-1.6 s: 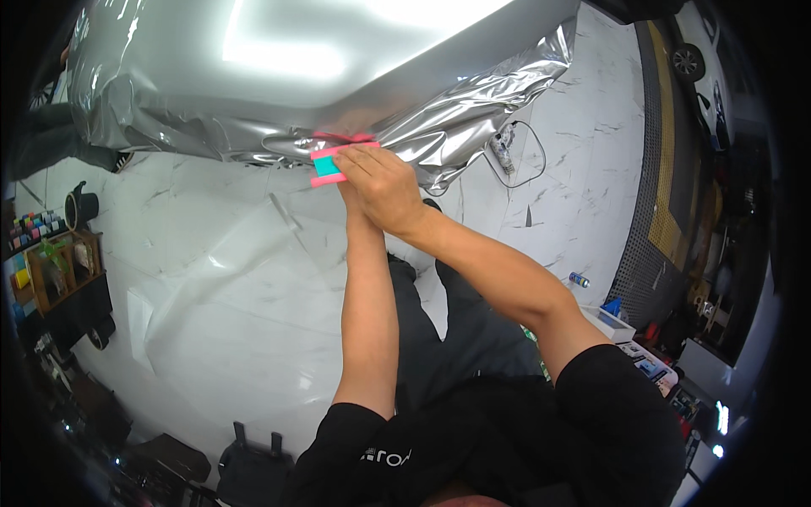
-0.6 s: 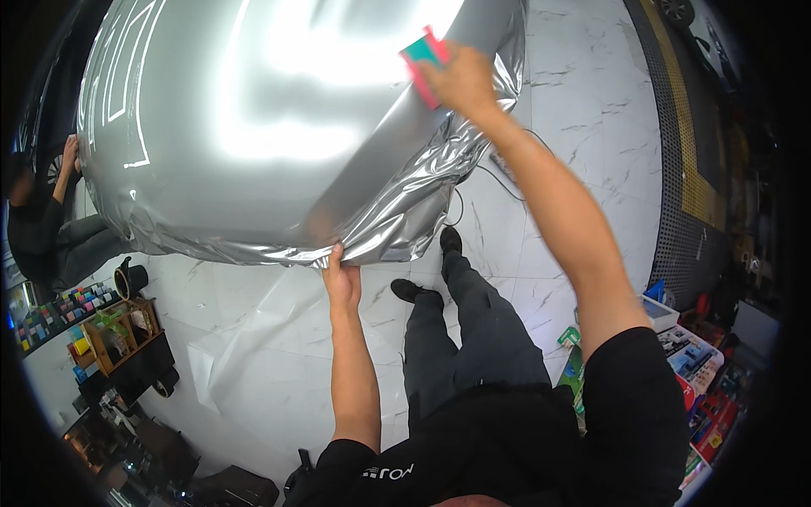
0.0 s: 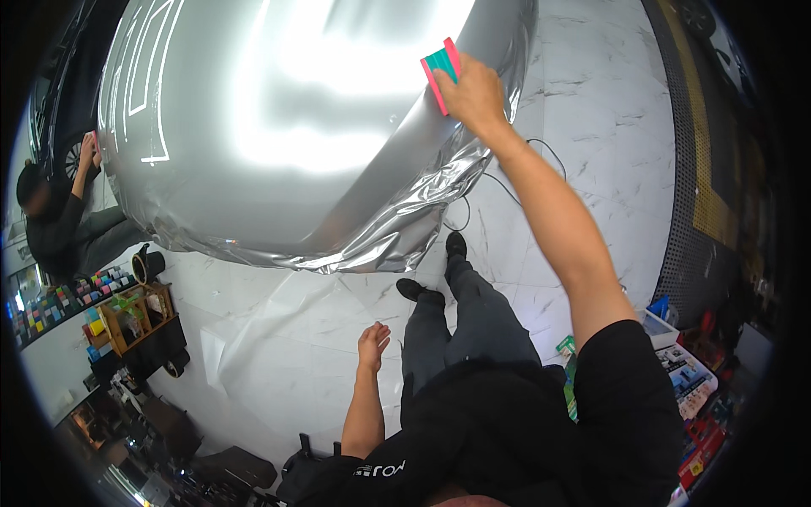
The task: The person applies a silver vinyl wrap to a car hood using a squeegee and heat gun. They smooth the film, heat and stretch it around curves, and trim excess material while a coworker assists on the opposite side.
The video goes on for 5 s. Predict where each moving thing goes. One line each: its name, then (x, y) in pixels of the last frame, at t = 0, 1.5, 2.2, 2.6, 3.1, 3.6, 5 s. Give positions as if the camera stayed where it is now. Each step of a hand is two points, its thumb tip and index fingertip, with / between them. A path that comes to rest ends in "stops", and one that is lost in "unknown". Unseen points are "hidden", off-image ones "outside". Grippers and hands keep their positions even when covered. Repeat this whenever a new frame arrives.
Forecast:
pink and teal squeegee: (445, 76) (538, 345) (537, 269) (500, 243) (438, 292) (376, 336) (402, 323)
left hand: (377, 321)/(381, 321) (373, 122)/(350, 87) (363, 244)/(351, 221) (363, 393)/(371, 398) (342, 371)/(348, 347) (385, 440)/(395, 421) (445, 466)/(435, 449)
right hand: (424, 80)/(442, 75) (533, 335)/(539, 340) (533, 273)/(535, 269) (495, 238)/(502, 236) (350, 330)/(361, 320) (377, 342)/(385, 339) (425, 345)/(433, 343)

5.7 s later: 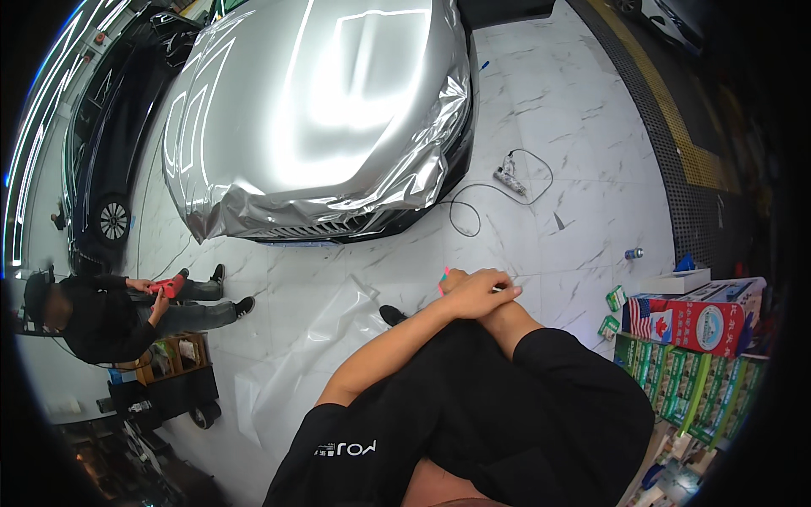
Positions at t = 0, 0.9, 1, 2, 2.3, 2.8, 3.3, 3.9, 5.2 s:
pink and teal squeegee: (445, 281) (470, 272) (476, 268) (500, 264) (508, 314) (522, 312) (504, 303) (394, 393) (306, 341)
white patterned heat gun: (509, 177) (509, 177) (509, 177) (509, 177) (509, 177) (504, 187) (561, 221) (556, 245) (442, 280)
left hand: (521, 293)/(508, 297) (547, 238)/(544, 257) (546, 230)/(543, 250) (488, 248)/(495, 252) (499, 301)/(507, 304) (510, 307)/(516, 308) (493, 287)/(499, 285) (374, 378)/(375, 370) (292, 312)/(303, 311)
right hand: (461, 295)/(467, 296) (477, 275)/(480, 279) (480, 272)/(483, 276) (517, 204)/(523, 211) (526, 195)/(524, 194) (500, 187)/(500, 185) (566, 234)/(571, 234) (557, 242)/(555, 245) (446, 295)/(462, 294)

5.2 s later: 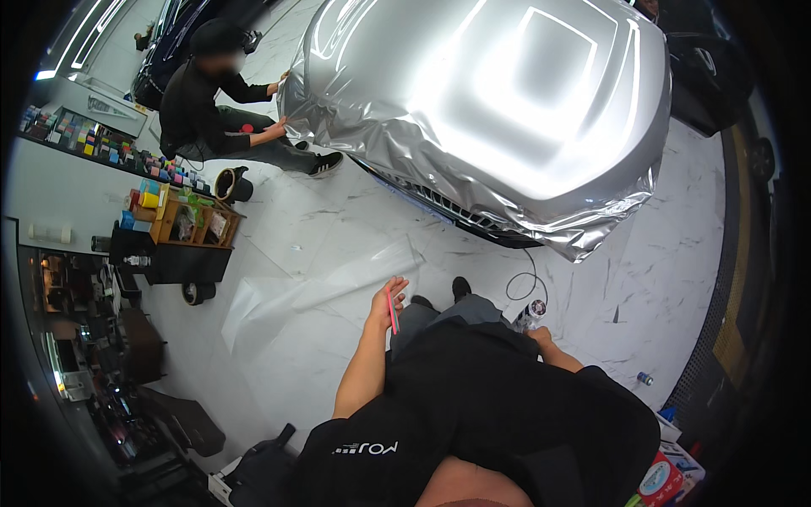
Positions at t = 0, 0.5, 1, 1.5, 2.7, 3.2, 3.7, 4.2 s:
pink and teal squeegee: (392, 312) (365, 265) (325, 263) (313, 259) (318, 236) (361, 183) (370, 190) (381, 178)
white patterned heat gun: (528, 317) (507, 340) (471, 338) (454, 334) (437, 324) (428, 334) (397, 346) (397, 315)
silver vinyl wrap sheet: (488, 108) (488, 108) (488, 108) (488, 108) (488, 108) (475, 89) (469, 91) (464, 93)
left hand: (394, 277)/(402, 280) (374, 233)/(382, 240) (330, 240)/(338, 247) (316, 238)/(325, 244) (330, 212)/(341, 219) (370, 155)/(374, 163) (384, 163)/(384, 168) (380, 153)/(382, 157)
right hand: (523, 331)/(534, 337) (490, 345)/(497, 352) (452, 348)/(461, 360) (434, 340)/(441, 352) (421, 330)/(428, 344) (417, 334)/(412, 343) (387, 346)/(384, 351) (381, 322)/(386, 334)

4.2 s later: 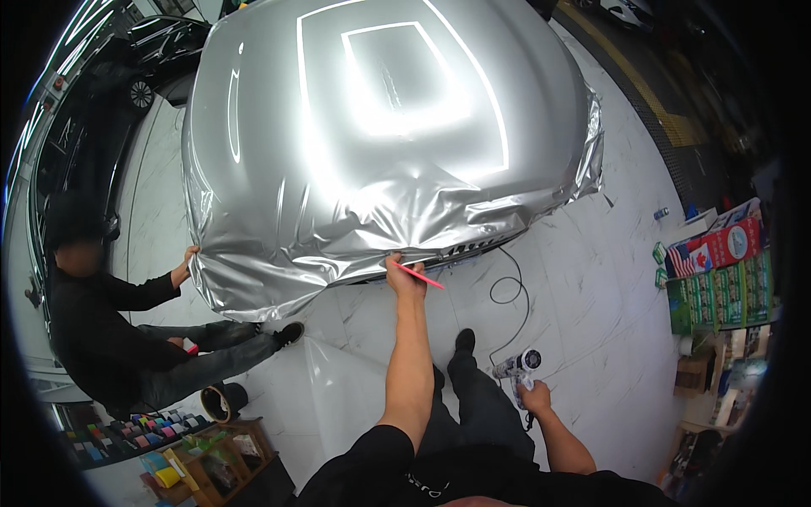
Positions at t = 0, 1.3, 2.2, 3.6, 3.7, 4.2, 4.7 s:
pink and teal squeegee: (419, 275) (423, 279) (421, 295) (427, 302) (428, 302) hidden hidden
white patterned heat gun: (520, 369) (550, 351) (497, 257) (377, 274) (370, 284) (405, 276) (425, 274)
silver vinyl wrap sheet: (387, 139) (392, 159) (388, 158) (381, 172) stops
left hand: (395, 252)/(400, 255) (387, 235)/(408, 234) (393, 250)/(409, 262) (388, 264)/(414, 267) (388, 262)/(414, 266) (387, 263)/(409, 266) (386, 268)/(405, 264)
right hand: (518, 387)/(528, 390) (538, 385)/(543, 377) (481, 292)/(481, 290) (382, 313)/(394, 291) (380, 323)/(390, 294) (404, 318)/(411, 301) (422, 316)/(430, 302)

